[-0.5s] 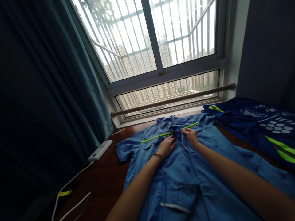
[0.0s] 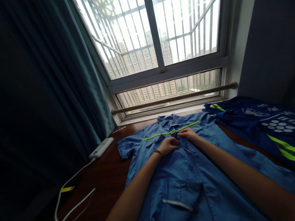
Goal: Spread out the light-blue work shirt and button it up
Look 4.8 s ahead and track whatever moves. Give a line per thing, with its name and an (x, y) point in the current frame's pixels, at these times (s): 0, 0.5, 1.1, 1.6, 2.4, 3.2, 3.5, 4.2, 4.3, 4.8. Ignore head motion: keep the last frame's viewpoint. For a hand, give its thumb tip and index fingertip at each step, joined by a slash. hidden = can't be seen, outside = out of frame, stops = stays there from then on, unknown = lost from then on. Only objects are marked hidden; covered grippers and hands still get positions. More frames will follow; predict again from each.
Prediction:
left hand: (179, 148)/(178, 145) (177, 140)/(174, 140) (176, 139)/(173, 138) (176, 142)/(174, 140) (175, 139)/(174, 141) (173, 139)/(172, 138) (172, 139)/(171, 138) (175, 140)/(170, 137) (176, 140)/(170, 137) (178, 143)/(174, 142)
right hand: (178, 135)/(179, 134) (179, 135)/(178, 134) (178, 135)/(177, 134) (177, 140)/(176, 137) (176, 141)/(174, 139) (173, 138)/(174, 137) (174, 138)/(174, 137) (176, 136)/(177, 136) (176, 137)/(177, 137) (177, 148)/(177, 144)

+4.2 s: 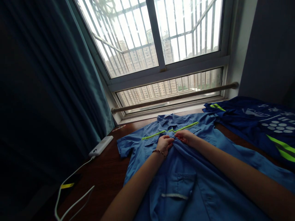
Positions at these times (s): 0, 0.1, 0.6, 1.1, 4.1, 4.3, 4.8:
light-blue work shirt: (185, 164) (185, 164) (185, 166) (181, 156) (185, 157) stops
left hand: (174, 140)/(169, 136) (175, 140)/(170, 136) (177, 142)/(173, 142) (172, 134)/(171, 134) (183, 155)/(186, 155) (179, 149)/(180, 148) (177, 146)/(176, 146)
right hand: (175, 136)/(176, 135) (175, 136)/(177, 136) (176, 147)/(176, 143) (177, 140)/(175, 139) unknown

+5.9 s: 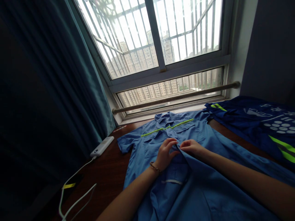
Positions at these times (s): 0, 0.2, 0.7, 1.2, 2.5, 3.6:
left hand: (180, 152)/(179, 144) (180, 154)/(179, 149) (178, 152)/(178, 152) (177, 152)/(179, 150) (177, 153)/(177, 151) (180, 156)/(182, 157)

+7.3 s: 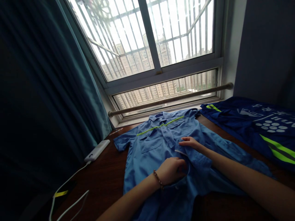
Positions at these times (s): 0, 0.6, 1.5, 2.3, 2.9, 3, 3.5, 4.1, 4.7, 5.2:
left hand: (184, 176)/(185, 171) (176, 152)/(174, 151) (177, 155)/(173, 153) (176, 154)/(173, 152) (177, 158)/(176, 153) (176, 157)/(175, 154) (175, 158)/(176, 156) (172, 151)/(170, 153) (171, 150)/(172, 151) (172, 151)/(173, 152)
right hand: (179, 145)/(179, 145) (175, 154)/(176, 152) (176, 149)/(178, 152) (176, 147)/(176, 150) (176, 155)/(176, 155) (175, 155)/(176, 154) (176, 156)/(177, 156) (173, 149)/(174, 150) (176, 149)/(173, 149) (177, 153)/(177, 155)

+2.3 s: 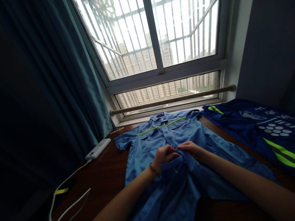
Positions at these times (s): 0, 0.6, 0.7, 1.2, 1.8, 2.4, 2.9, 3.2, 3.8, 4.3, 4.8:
left hand: (178, 155)/(175, 153) (179, 158)/(178, 154) (178, 158)/(177, 155) (178, 158)/(178, 157) (174, 152)/(172, 154) (173, 150)/(174, 151) (174, 152)/(175, 153) (175, 154)/(173, 157) (174, 155)/(175, 154) (176, 155)/(177, 154) (174, 152)/(175, 151)
right hand: (179, 148)/(178, 151) (178, 156)/(178, 155) (177, 156)/(178, 155) (178, 157)/(179, 156) (175, 150)/(176, 151) (178, 150)/(175, 150) (179, 154)/(179, 156) (180, 155)/(181, 158) (180, 155)/(181, 160) (178, 155)/(180, 158) (178, 152)/(179, 156)

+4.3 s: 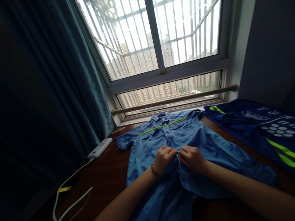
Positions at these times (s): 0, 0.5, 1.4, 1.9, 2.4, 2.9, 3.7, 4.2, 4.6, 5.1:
left hand: (177, 155)/(178, 154) (175, 152)/(176, 151) (174, 150)/(174, 150) (169, 145)/(170, 144) (168, 143)/(166, 142) (181, 175)/(177, 164) (160, 133)/(166, 136) (155, 139)/(163, 133) (158, 139)/(164, 142) (172, 146)/(171, 139)
right hand: (179, 154)/(181, 158) (179, 152)/(180, 156) (179, 154)/(179, 152) (176, 156)/(177, 153) (178, 145)/(181, 145) (183, 137)/(183, 135) (186, 128)/(186, 129) (183, 131)/(183, 131) (182, 133)/(184, 132) (181, 135)/(182, 134)

